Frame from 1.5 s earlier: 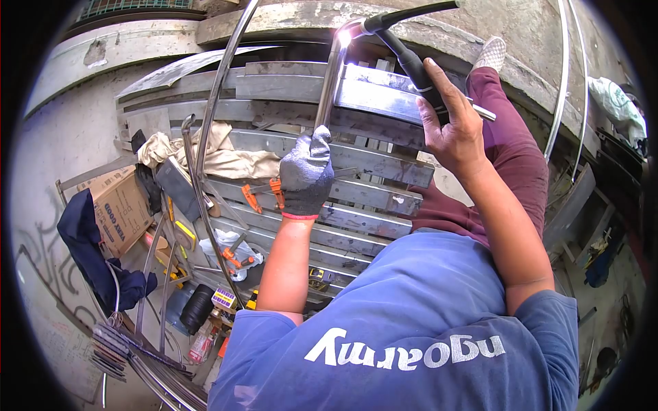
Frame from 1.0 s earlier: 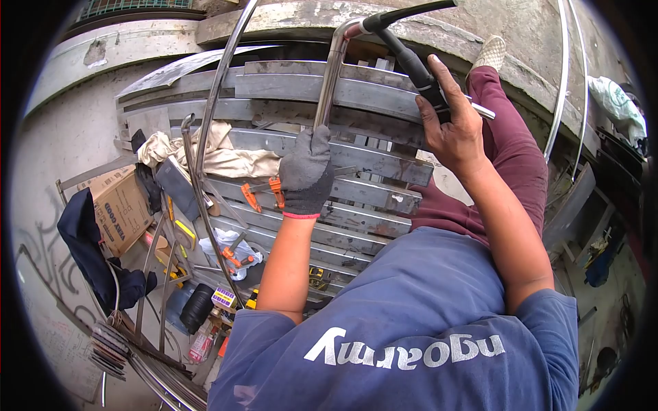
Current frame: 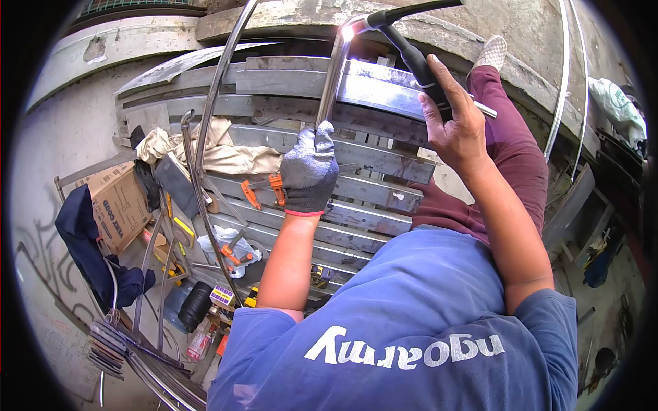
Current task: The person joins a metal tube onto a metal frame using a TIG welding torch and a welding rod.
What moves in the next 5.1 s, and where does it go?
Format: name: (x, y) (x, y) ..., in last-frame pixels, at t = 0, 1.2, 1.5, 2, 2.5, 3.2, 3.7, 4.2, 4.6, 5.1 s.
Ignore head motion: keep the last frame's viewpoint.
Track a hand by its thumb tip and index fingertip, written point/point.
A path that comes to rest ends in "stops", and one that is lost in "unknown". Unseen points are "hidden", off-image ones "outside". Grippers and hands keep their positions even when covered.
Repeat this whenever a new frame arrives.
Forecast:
left hand: (320, 129)/(319, 139) (335, 126)/(326, 134) stops
right hand: (423, 98)/(431, 57) (430, 96)/(447, 53) (429, 99)/(445, 57) (428, 100)/(440, 59) (428, 100)/(441, 57) (429, 99)/(447, 56) (429, 100)/(442, 58) (428, 100)/(440, 58) (430, 99)/(448, 57) (428, 100)/(441, 59)

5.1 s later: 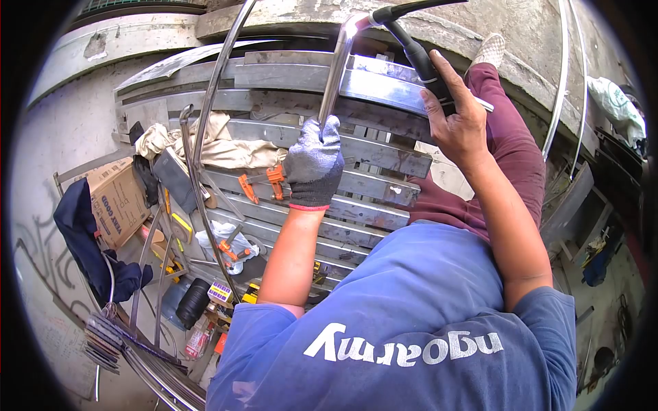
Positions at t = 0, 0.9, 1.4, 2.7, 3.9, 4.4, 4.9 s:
left hand: (332, 121)/(321, 134) (334, 120)/(322, 129) (333, 121)/(320, 134) (327, 114)/(326, 123) (320, 108)/(335, 123) (323, 109)/(334, 122) (323, 111)/(327, 121)
right hand: (424, 93)/(436, 52) (426, 92)/(441, 51) (423, 93)/(434, 52) (425, 88)/(448, 45) (420, 90)/(429, 48) (422, 88)/(435, 45) (422, 88)/(438, 45)

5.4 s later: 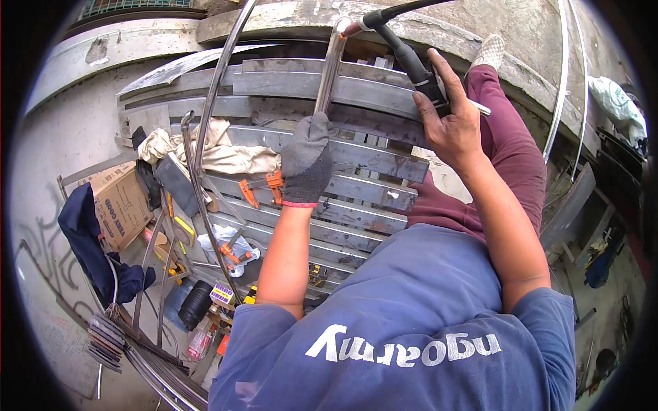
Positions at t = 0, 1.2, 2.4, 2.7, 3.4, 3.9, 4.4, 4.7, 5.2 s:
right hand: (417, 96)/(430, 52) (420, 97)/(433, 53) (421, 97)/(444, 51) (423, 96)/(439, 52) (420, 98)/(433, 54) (421, 97)/(435, 53) (423, 96)/(441, 52) stops

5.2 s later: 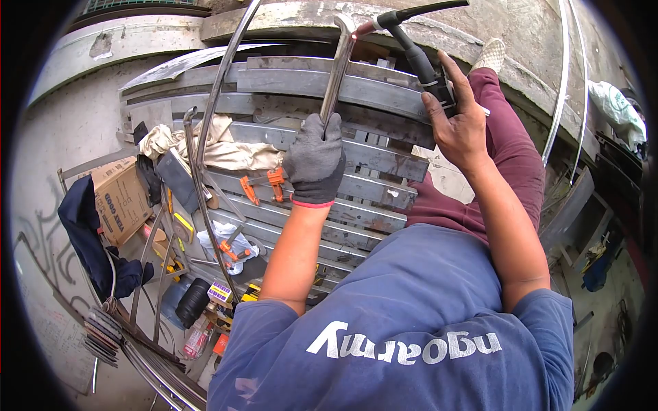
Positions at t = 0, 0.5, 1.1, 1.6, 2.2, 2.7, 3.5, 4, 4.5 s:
left hand: (336, 118)/(324, 127) (334, 119)/(323, 130) (337, 117)/(324, 132) (336, 115)/(324, 116) (340, 117)/(329, 114) (340, 117)/(329, 115) (340, 118)/(331, 120) stops

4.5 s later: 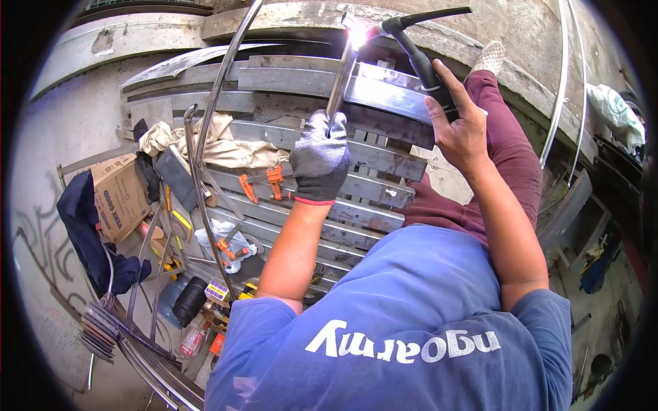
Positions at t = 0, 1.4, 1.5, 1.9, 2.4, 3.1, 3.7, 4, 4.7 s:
left hand: (340, 118)/(330, 123) (337, 114)/(322, 108) (338, 115)/(325, 107) (338, 115)/(328, 106) stops

